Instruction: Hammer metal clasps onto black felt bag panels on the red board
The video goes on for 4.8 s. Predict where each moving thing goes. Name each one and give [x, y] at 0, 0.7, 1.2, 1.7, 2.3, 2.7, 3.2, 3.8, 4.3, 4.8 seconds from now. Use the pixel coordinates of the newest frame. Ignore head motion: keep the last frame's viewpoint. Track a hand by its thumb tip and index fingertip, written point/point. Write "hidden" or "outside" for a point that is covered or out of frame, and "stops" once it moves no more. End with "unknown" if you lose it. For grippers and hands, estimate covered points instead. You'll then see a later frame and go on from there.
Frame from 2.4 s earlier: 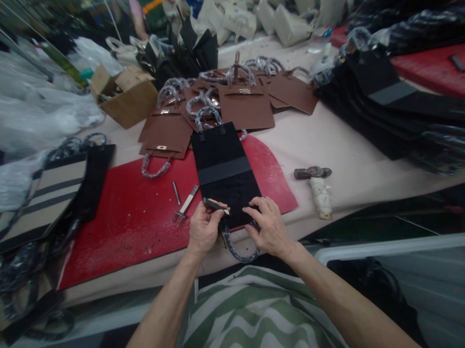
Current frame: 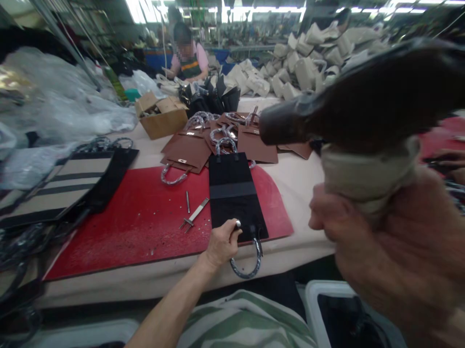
hammer with white wrapped handle: [367, 145] [284, 210] [309, 224] stops
flat dark metal chisel: [238, 225] [237, 226] [237, 234] [221, 218] [231, 223] [217, 217] [222, 219] [223, 223] [227, 228] [233, 223]
left hand: [237, 230]/[241, 227] [237, 230]/[240, 227] [238, 232]/[241, 228] [230, 224]/[232, 222] [236, 226]/[239, 223] [226, 218]/[223, 215] [229, 223]/[228, 219] [231, 227]/[231, 224] [233, 232]/[237, 231] [237, 228]/[240, 224]
right hand: [296, 211]/[296, 175] [290, 229]/[288, 227] [281, 231]/[282, 235] [252, 242]/[253, 250] [250, 240]/[250, 249] [255, 240]/[250, 258] [244, 243]/[245, 253] [244, 247]/[248, 253] [244, 245]/[245, 251] [272, 240]/[270, 241]

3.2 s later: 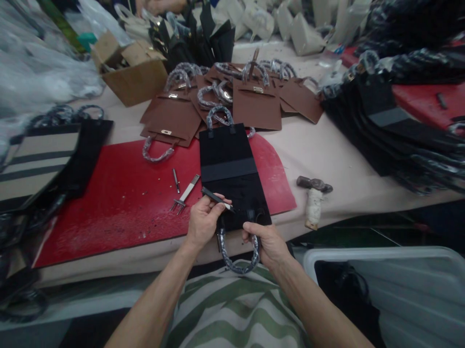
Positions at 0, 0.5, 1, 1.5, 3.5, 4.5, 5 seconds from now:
hammer with white wrapped handle: [315, 197] [315, 197] [315, 197] [315, 197] [302, 171] [321, 193] [321, 193]
flat dark metal chisel: [217, 198] [218, 203] [224, 208] [231, 202] [239, 198] [241, 210] [150, 189]
left hand: [225, 203]/[224, 198] [228, 208]/[227, 203] [231, 213]/[235, 211] [235, 206]/[238, 202] [238, 206]/[241, 203] [236, 205]/[239, 202] [153, 195]/[147, 195]
right hand: [242, 224]/[245, 232] [243, 227]/[247, 232] [243, 225]/[245, 231] [274, 217]/[271, 218] [293, 210]/[284, 166] [241, 215]/[241, 192] [241, 215]/[242, 192]

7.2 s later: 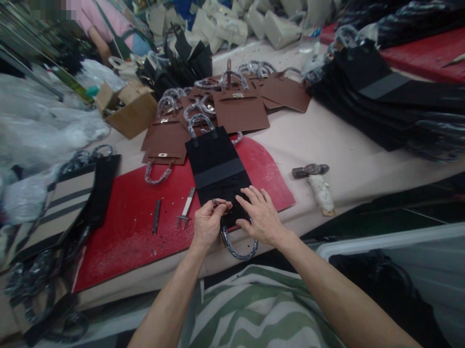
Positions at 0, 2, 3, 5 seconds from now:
black felt bag panel with grey stripe: [220, 174] [220, 174] [220, 174] [464, 345]
thin round metal punch: [221, 204] [229, 209] [229, 210] hidden
left hand: [225, 203]/[227, 203] [231, 210]/[236, 212] [232, 212]/[236, 211] unknown

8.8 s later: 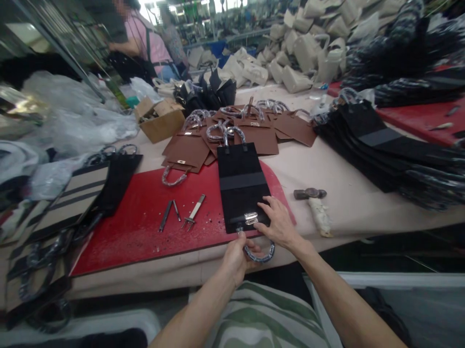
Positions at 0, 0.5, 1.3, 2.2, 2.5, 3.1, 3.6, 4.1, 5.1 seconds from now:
black felt bag panel with metal clasp: [243, 185] [242, 183] [242, 183] [242, 183] [242, 183] [242, 183] [242, 183] [242, 183] [249, 195]
pronged metal punch with crossbar: [195, 211] [195, 211] [195, 211] [192, 201] [209, 204] [214, 207] [213, 208] [214, 208] [222, 219]
left hand: [241, 232]/[252, 244] [213, 227]/[212, 240] [162, 213]/[158, 219] [201, 204]/[196, 207] [217, 206]/[211, 204] [222, 209]/[219, 206] [220, 209]/[217, 206] [222, 209]/[220, 206] [231, 221]/[231, 220]
right hand: [254, 223]/[257, 204] [257, 223]/[259, 204] [253, 224]/[256, 204] [251, 225]/[255, 204] [251, 223]/[256, 204] [251, 223]/[256, 203] [251, 223]/[257, 204] [251, 223]/[257, 203] [275, 244]/[271, 244]

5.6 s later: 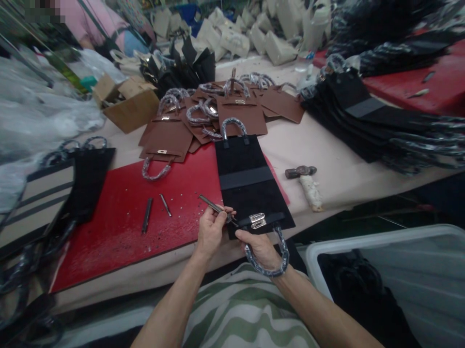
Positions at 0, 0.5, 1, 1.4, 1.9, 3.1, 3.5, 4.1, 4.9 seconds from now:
hammer with white wrapped handle: [307, 184] [307, 184] [307, 184] [307, 184] [307, 184] [307, 184] [307, 184] [307, 181] [298, 171]
black felt bag panel with metal clasp: [248, 182] [245, 180] [243, 181] [242, 180] [239, 179] [236, 169] stops
pronged metal punch with crossbar: [218, 209] [213, 209] [213, 210] [215, 211] [215, 206] [218, 197] [224, 199] stops
left hand: [226, 208]/[224, 208] [222, 213]/[222, 211] [224, 214]/[224, 211] [224, 216]/[226, 211] [224, 210]/[227, 206] [224, 205]/[227, 199] [228, 208]/[231, 201] stops
right hand: [238, 230]/[238, 232] [241, 237]/[239, 236] [239, 236]/[237, 232] [237, 234]/[236, 233] [239, 235]/[240, 241] [238, 216]/[232, 220] [266, 248]/[264, 258] [306, 195]/[313, 187] [293, 175]/[294, 184]

